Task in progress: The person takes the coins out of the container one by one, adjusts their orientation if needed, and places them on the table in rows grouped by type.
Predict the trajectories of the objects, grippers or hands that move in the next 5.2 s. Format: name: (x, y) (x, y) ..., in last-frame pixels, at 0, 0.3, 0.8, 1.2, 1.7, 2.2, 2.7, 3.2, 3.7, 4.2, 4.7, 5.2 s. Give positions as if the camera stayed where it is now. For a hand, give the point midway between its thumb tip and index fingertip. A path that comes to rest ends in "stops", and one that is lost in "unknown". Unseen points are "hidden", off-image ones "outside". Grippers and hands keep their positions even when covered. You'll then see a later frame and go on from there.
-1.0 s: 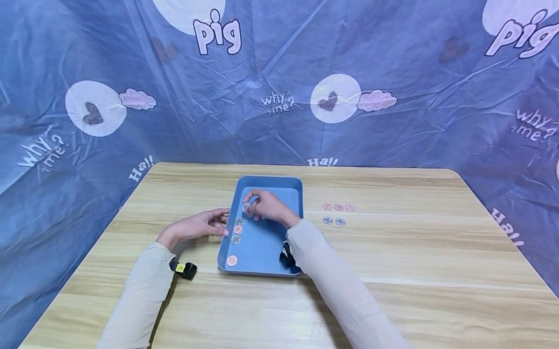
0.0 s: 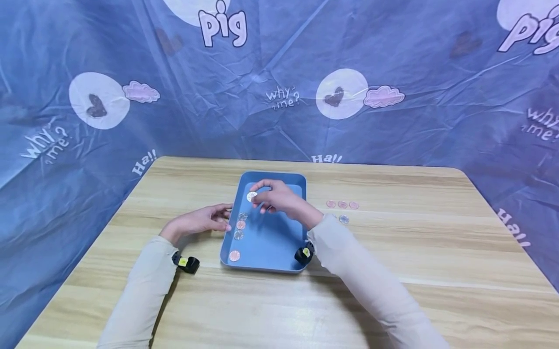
silver coin: (252, 197) (259, 201) (288, 199) (308, 201) (338, 216) (351, 223) (358, 221) stops
right hand: (255, 196) (262, 200) (291, 198) (314, 201) (345, 216) (358, 223) (365, 222) (363, 223) (361, 222) (370, 214) (354, 216) (316, 208)

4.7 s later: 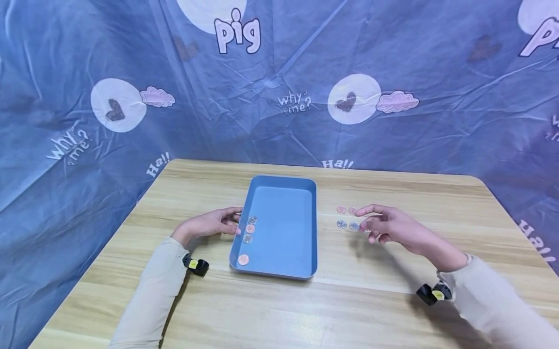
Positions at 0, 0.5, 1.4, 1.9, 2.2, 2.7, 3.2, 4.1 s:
right hand: (366, 222) (327, 214) (258, 221) (248, 239) (247, 249) (247, 258) (247, 263) (252, 262)

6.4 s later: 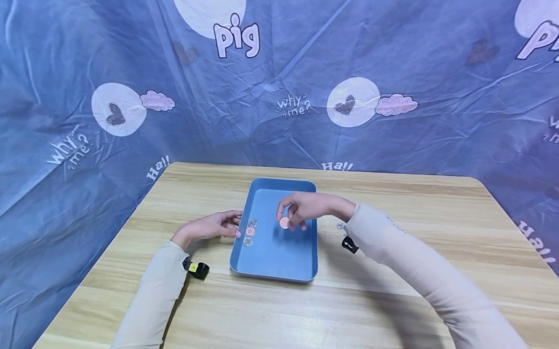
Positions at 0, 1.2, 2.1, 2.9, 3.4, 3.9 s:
copper coin: (285, 223) (353, 198) (375, 208) (378, 214) stops
right hand: (290, 226) (360, 202) (382, 212) (385, 219) stops

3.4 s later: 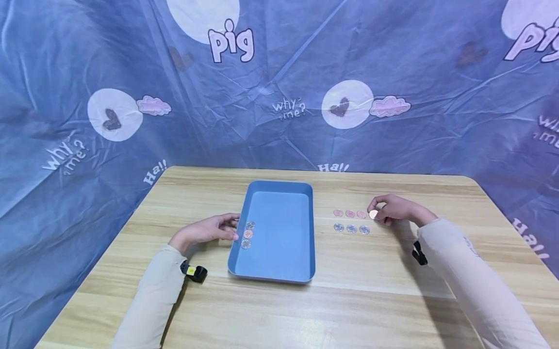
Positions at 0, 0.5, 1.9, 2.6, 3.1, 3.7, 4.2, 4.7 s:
right hand: (382, 219) (381, 219) (357, 204) (317, 203) (285, 202) (265, 200) (254, 209) (252, 222)

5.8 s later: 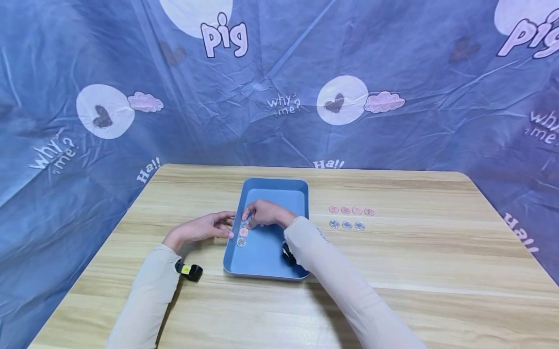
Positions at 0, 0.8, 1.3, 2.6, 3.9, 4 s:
silver coin: (245, 223) (246, 224) (248, 225) (251, 222) (270, 196) (276, 196)
right hand: (249, 227) (252, 228) (252, 227) (256, 224) (275, 196) (281, 196)

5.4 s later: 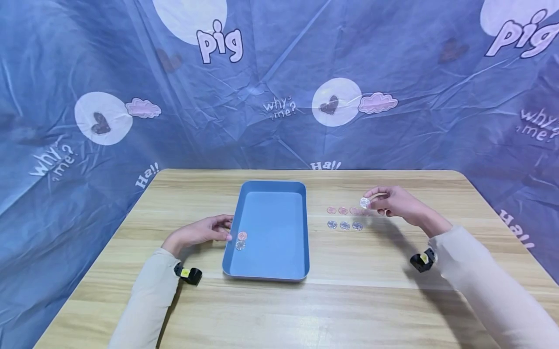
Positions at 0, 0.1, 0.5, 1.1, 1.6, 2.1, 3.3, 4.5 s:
silver coin: (365, 203) (368, 207) (374, 219) (373, 225) (371, 226) stops
right hand: (373, 204) (376, 208) (383, 221) (383, 228) (381, 229) (380, 229) (383, 213) (311, 180)

